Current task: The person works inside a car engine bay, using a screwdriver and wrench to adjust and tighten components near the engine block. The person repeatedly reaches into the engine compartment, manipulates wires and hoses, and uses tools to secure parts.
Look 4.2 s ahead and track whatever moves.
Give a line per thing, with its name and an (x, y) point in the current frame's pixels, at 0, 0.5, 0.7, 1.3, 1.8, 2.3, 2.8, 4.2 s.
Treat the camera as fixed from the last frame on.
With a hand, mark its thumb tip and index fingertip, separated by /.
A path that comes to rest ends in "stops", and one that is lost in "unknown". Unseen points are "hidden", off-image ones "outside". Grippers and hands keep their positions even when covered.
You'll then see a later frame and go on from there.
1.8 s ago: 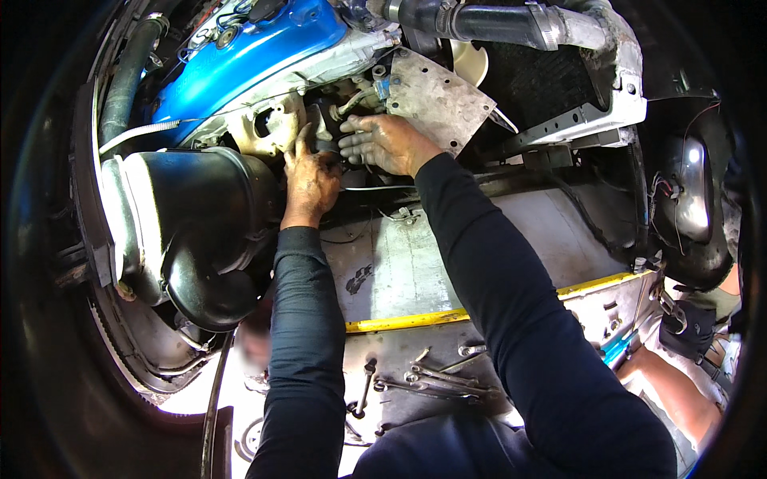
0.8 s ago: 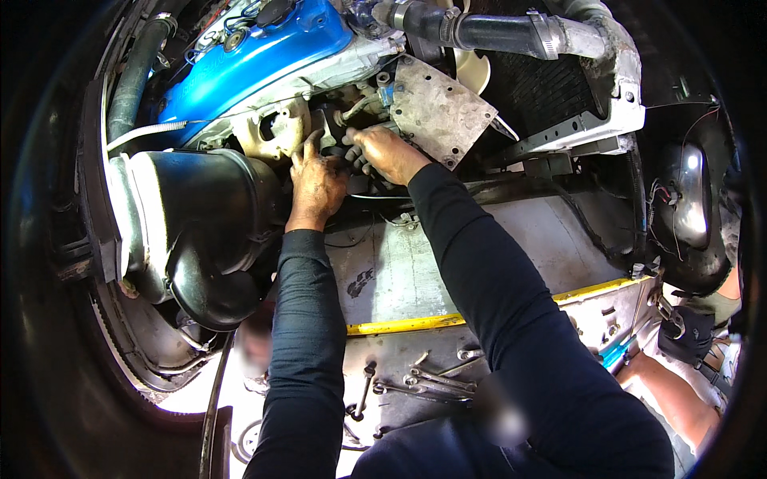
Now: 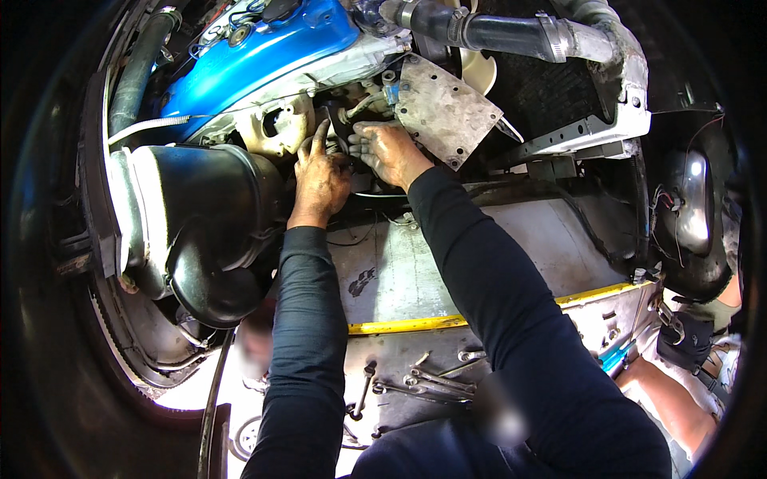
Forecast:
roll of black electrical tape: (340, 145) (352, 162) (356, 152) (354, 161) (354, 165) (356, 158) (391, 150) hidden
left hand: (344, 170)/(345, 160) (335, 162)/(333, 157) (336, 163)/(334, 154) (338, 165)/(333, 158) (351, 158)/(341, 164) (352, 159)/(348, 158) (360, 154)/(364, 160) (345, 152)/(341, 151)
right hand: (362, 127)/(351, 125) (348, 166)/(358, 169) (351, 138)/(346, 147) (348, 163)/(362, 173) (354, 176)/(364, 178) (347, 157)/(363, 169) (384, 146)/(393, 150) (370, 144)/(392, 147)

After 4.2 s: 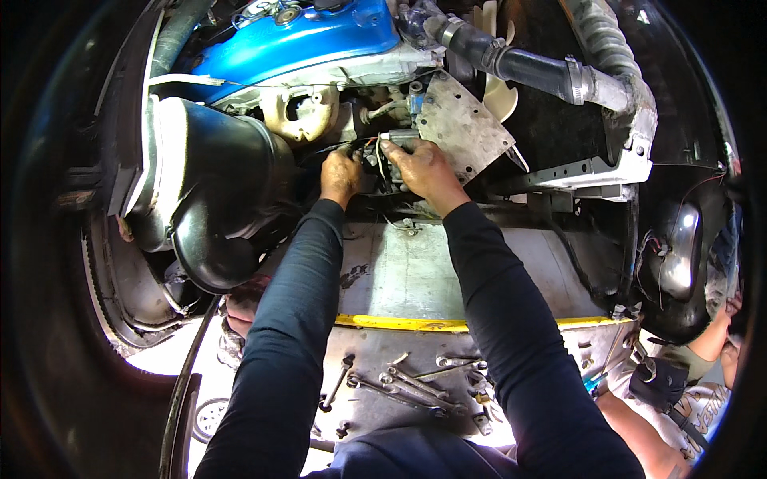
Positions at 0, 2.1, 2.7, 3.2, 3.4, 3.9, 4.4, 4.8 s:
roll of black electrical tape: hidden (361, 169) (366, 136) (353, 135) (368, 152) (371, 153) (371, 164) (373, 156)
right hand: (386, 147)/(404, 154) (362, 154)/(366, 166) (366, 131)/(370, 136) (354, 131)/(351, 131) (371, 155)/(373, 155) (371, 150)/(373, 156) (372, 168)/(377, 164) (371, 152)/(374, 159)

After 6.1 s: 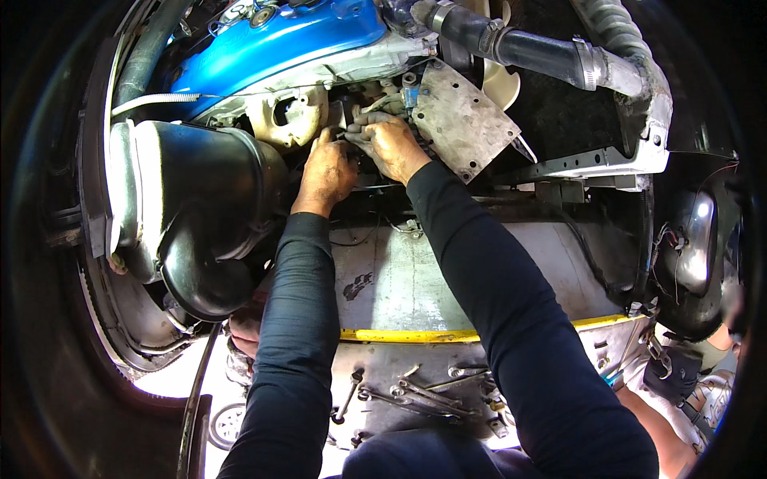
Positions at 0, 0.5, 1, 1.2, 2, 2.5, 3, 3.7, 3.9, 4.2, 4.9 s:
roll of black electrical tape: (352, 139) (361, 148) (346, 142) (344, 144) (346, 149) (368, 152) (365, 163) (370, 155) (373, 153) (376, 189) (422, 144)
left hand: (354, 158)/(349, 145) (345, 148)/(334, 142) (347, 169)/(341, 154) (352, 166)/(350, 152) (353, 169)/(350, 152) (346, 164)/(344, 149) (352, 164)/(345, 154) (362, 152)/(351, 158) (365, 152)/(357, 155) (357, 150)/(354, 156) (355, 162)/(318, 140)
right hand: (364, 126)/(356, 119) (358, 159)/(363, 148) (362, 142)/(363, 150) (356, 146)/(371, 154) (359, 144)/(372, 154) (372, 136)/(367, 146) (365, 155)/(366, 164) (363, 169)/(372, 165) (364, 161)/(379, 159) (372, 174)/(367, 163) (409, 153)/(425, 138)

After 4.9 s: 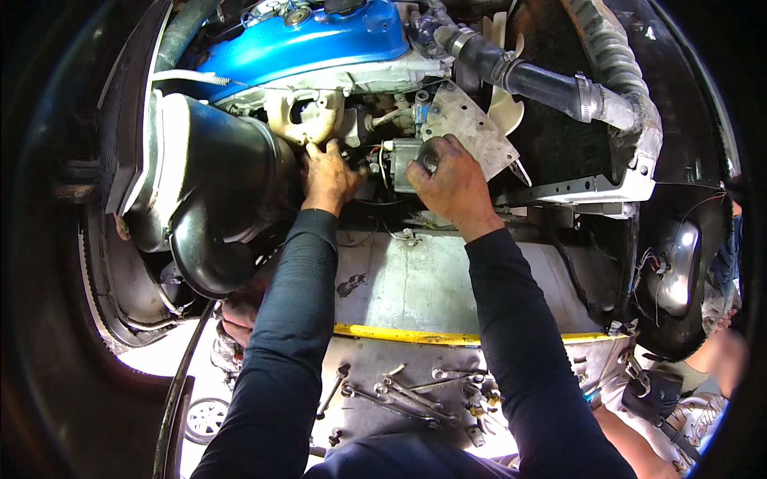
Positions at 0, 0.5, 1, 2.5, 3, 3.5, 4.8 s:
black wiring harness: (358, 169) (356, 165) (373, 181) (379, 184) (380, 188) (375, 184) (391, 162)
left hand: (360, 169)/(328, 143) (343, 154)/(334, 152) (372, 183)/(377, 185) (371, 155)/(381, 160) (370, 149)/(383, 146) (361, 172)/(367, 167) (374, 190)/(381, 182)
right hand: (415, 164)/(431, 153) (412, 167)/(431, 154) (414, 167)/(433, 156) (399, 197)/(406, 192) (396, 224)/(402, 215) (401, 222)/(404, 212) (390, 147)/(399, 157)

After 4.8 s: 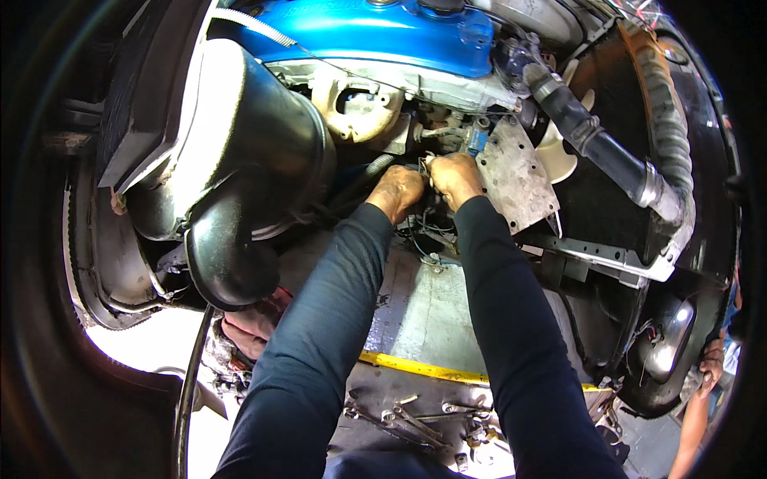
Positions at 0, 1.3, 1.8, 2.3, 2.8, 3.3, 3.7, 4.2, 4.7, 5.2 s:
black wiring harness: (425, 177) (401, 193) (417, 167) (428, 163) (425, 166) (424, 166) (422, 167) (398, 161) stops
left hand: (402, 201)/(410, 195) (405, 162)/(416, 166) (395, 177)/(403, 171) (423, 164)/(431, 154) (428, 163)/(417, 163) (428, 165)/(419, 160) (420, 165)/(413, 160) (380, 167)/(380, 159) (369, 154)/(391, 140) (377, 165)/(387, 154)
right hand: (430, 162)/(435, 173) (423, 237)/(427, 236) (438, 173)/(444, 180) (437, 172)/(435, 173) (440, 170)/(441, 171) (439, 172)/(443, 177) (435, 171)/(440, 181) (430, 184)/(434, 182) (414, 169)/(413, 174) (422, 192)/(418, 190)

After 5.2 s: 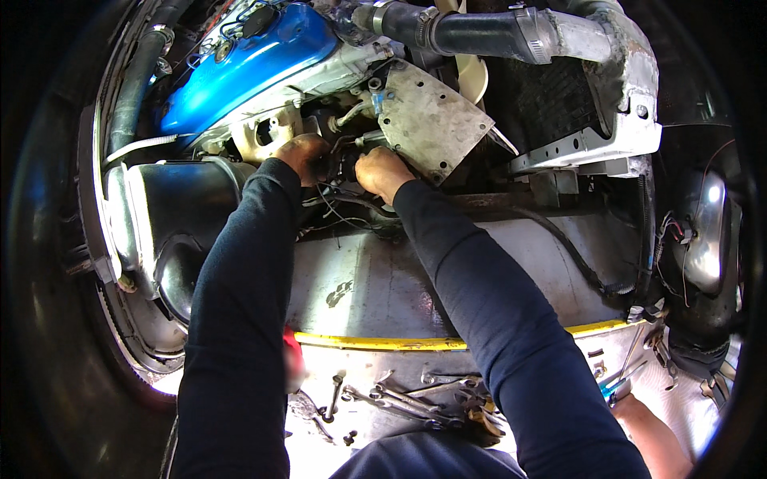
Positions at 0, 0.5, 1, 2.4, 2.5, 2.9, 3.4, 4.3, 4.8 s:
roll of black electrical tape: hidden hidden hidden (355, 159) (356, 160) (343, 158) (348, 155) (355, 125) (364, 148)
black wiring harness: (333, 159) (336, 154) (334, 148) (338, 153) (338, 153) (328, 151) (334, 152) (350, 158) (344, 149)
left hand: (319, 169)/(326, 155) (312, 151)/(318, 144) (322, 147)/(335, 132) (333, 155)/(338, 144) (331, 155)/(337, 142) (316, 143)/(334, 130) (317, 169)/(333, 140) (350, 163)/(343, 166) (342, 148)/(332, 157)
right hand: (370, 173)/(369, 172) (353, 146)/(359, 148) (352, 149)/(357, 149) (355, 149)/(367, 154) (354, 149)/(366, 156) (354, 154)/(359, 156) (351, 147)/(360, 148) (351, 134)/(361, 127) (361, 147)/(375, 144)

